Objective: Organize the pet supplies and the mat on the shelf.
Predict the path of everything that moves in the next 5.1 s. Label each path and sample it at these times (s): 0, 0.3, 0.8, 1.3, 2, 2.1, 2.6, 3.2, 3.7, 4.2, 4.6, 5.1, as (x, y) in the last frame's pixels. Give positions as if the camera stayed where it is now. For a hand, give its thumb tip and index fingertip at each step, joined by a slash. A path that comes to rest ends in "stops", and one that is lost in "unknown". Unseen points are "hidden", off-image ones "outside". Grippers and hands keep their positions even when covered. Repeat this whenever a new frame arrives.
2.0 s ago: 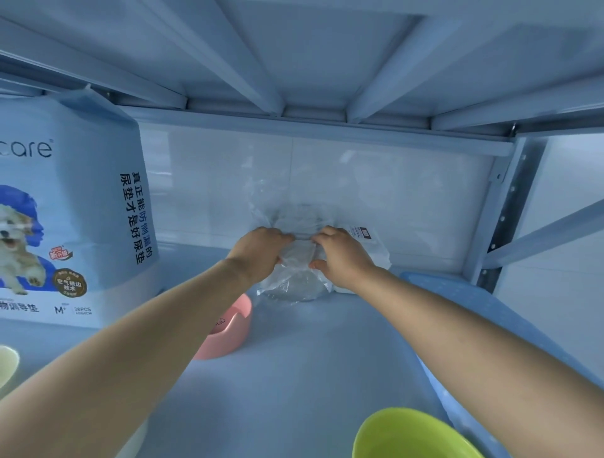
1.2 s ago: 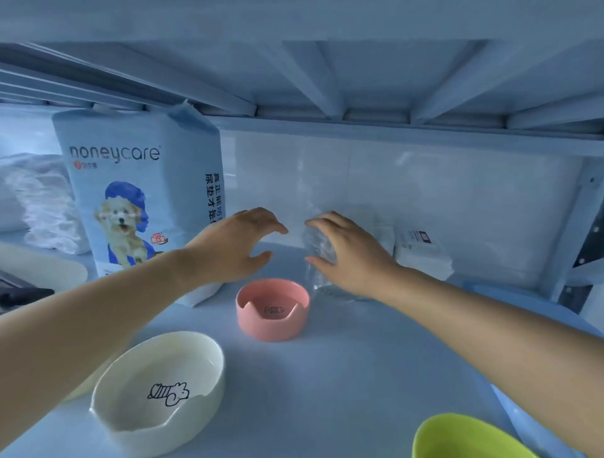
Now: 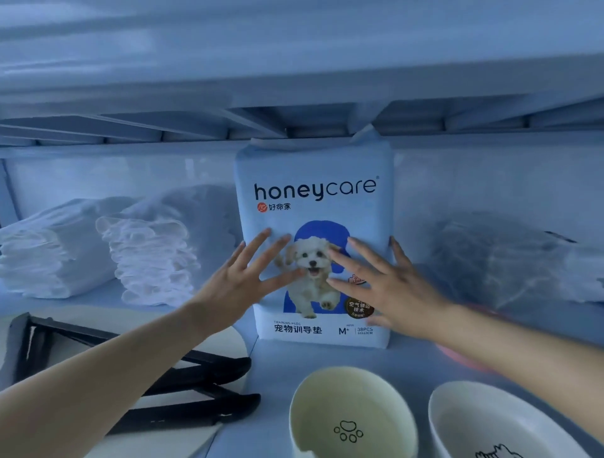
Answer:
blue honeycare pet pad pack: (317, 241) (328, 236) (373, 226) (378, 221) (384, 217) stops
left hand: (247, 295)/(302, 261) (253, 268)/(318, 254) (319, 261)/(363, 252) (344, 292)/(363, 249) (345, 271)/(380, 239) (346, 275)/(380, 239) (356, 283)/(367, 256) (318, 346)/(328, 334) outside/(314, 450) outside/(322, 438) (393, 456)/(404, 438) (482, 398)/(490, 379)
right hand: (374, 329)/(336, 275) (388, 326)/(350, 279) (430, 284)/(391, 254) (415, 273)/(389, 231) (419, 270)/(397, 234) (418, 269)/(396, 234) (394, 280)/(387, 252) (347, 366)/(333, 349) outside/(335, 446) outside/(377, 457) outside/(466, 426) (553, 444)/(542, 403)

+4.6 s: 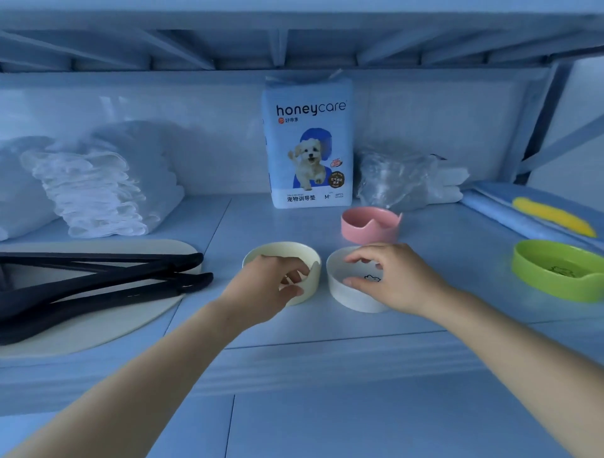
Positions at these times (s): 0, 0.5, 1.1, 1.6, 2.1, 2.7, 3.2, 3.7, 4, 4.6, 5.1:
pink pet bowl: (371, 226) (371, 226) (371, 226) (371, 226) (371, 226) (370, 224) (419, 226) (420, 224) stops
lime green pet bowl: (561, 270) (561, 270) (561, 270) (576, 268) (498, 241) (476, 227) (477, 222) (480, 218) stops
left hand: (300, 283)/(307, 274) (351, 244)/(358, 233) (533, 247)/(543, 237) (591, 284)/(574, 277) (484, 244)/(480, 232) (398, 228)/(395, 213) (439, 231)/(443, 231) (441, 230)/(441, 216) (439, 232)/(439, 221) (437, 229)/(439, 217) (434, 232)/(439, 216)
right hand: (344, 280)/(341, 259) (383, 256)/(383, 240) (555, 246)/(542, 238) (595, 265)/(577, 266) (512, 253)/(503, 249) (484, 236)/(481, 234) (489, 230)/(502, 230) (493, 222)/(480, 211) (496, 224)/(473, 211) (489, 225)/(472, 214) (489, 220)/(471, 208)

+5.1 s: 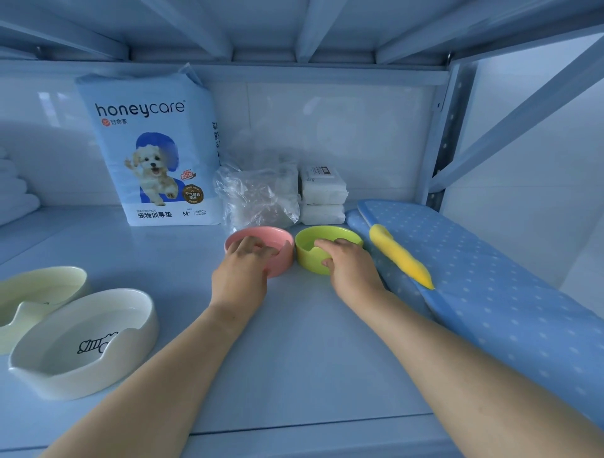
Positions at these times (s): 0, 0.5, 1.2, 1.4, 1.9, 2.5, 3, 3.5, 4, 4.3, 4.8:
white pet bowl: (85, 342) (85, 342) (85, 342) (85, 342) (85, 342) (32, 351) (64, 316) (76, 298) (50, 277) (130, 226) (288, 206)
cream pet bowl with paw print: (38, 299) (38, 299) (38, 299) (38, 299) (38, 299) (38, 299) (36, 294) (46, 288) (62, 254) (121, 218) (236, 207)
left hand: (261, 267)/(274, 246) (249, 272)/(276, 247) (262, 272)/(278, 243) (258, 265)/(268, 235) (72, 282)/(92, 263) (13, 318)/(37, 289) (33, 293)/(62, 274) (38, 304)/(60, 282) (50, 267)/(61, 256) (117, 230)/(124, 217) (243, 217)/(247, 205)
right hand: (327, 253)/(313, 237) (329, 255)/(316, 241) (325, 260)/(316, 235) (297, 253)/(290, 228) (106, 289)/(106, 267) (2, 367)/(32, 355) (58, 326)/(77, 327) (101, 315)/(108, 304) (109, 287)/(119, 282) (187, 245)/(188, 233) (311, 225)/(318, 215)

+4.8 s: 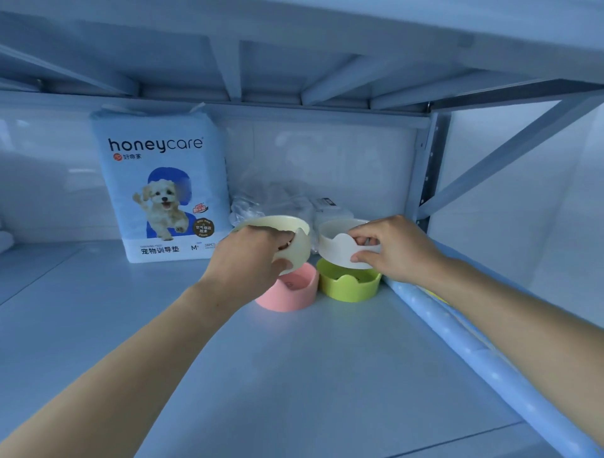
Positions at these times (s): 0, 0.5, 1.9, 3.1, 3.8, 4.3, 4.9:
white pet bowl: (349, 243) (354, 249) (371, 255) stops
cream pet bowl with paw print: (273, 243) (290, 252) (296, 261) (307, 241) (289, 252) (288, 267) (297, 265)
left hand: (288, 252)/(289, 241) (300, 269)/(307, 252) (297, 275)/(297, 248) (280, 294)/(278, 286) (278, 288)/(268, 235) (281, 294)/(280, 265) (282, 290)/(287, 271)
right hand: (349, 257)/(355, 248) (349, 262)/(359, 257) (306, 269)/(303, 247) (322, 255)/(323, 236) (308, 268)/(308, 249) (305, 279)/(297, 259) (308, 287)/(304, 271)

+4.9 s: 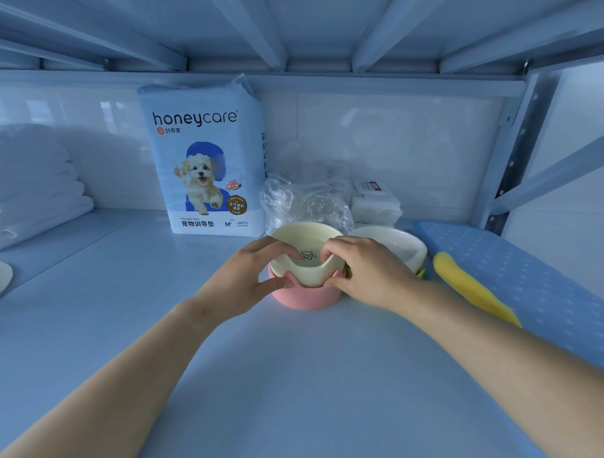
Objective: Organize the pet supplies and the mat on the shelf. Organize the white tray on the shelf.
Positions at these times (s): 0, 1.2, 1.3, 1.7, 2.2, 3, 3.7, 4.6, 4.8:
cream pet bowl with paw print: (307, 254) (307, 251) (307, 252) (306, 250) (306, 250) (299, 248) (292, 249) stops
left hand: (294, 279)/(301, 259) (295, 285)/(285, 232) (295, 273)/(286, 245) (294, 270)/(292, 243) (297, 281)/(289, 231) (257, 269)/(240, 222) outside outside outside
right hand: (326, 280)/(322, 261) (330, 259)/(323, 242) (334, 256)/(326, 249) (335, 253)/(325, 240) (331, 279)/(322, 228) (287, 263)/(284, 241) outside outside outside

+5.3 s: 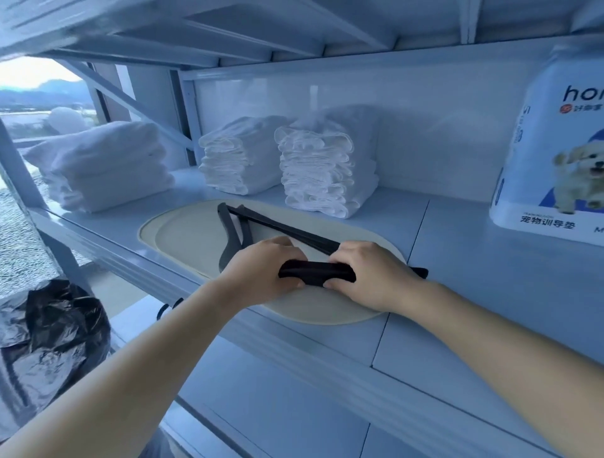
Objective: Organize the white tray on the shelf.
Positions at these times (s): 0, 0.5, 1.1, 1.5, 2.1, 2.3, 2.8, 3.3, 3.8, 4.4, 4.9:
bunch of black clothes hangers: (288, 255) (302, 255) (305, 252) (306, 251) (357, 276) (408, 291) outside hidden hidden hidden hidden
left hand: (303, 279)/(307, 267) (299, 285)/(306, 267) (297, 277)/(308, 266) (296, 276)/(299, 269) (340, 314)/(351, 303) (407, 348)/(423, 332) unknown
right hand: (321, 279)/(325, 269) (328, 284)/(335, 283) (333, 291)/(346, 247) (340, 293)/(350, 246) (399, 356)/(435, 301) (493, 422)/(544, 366) unknown

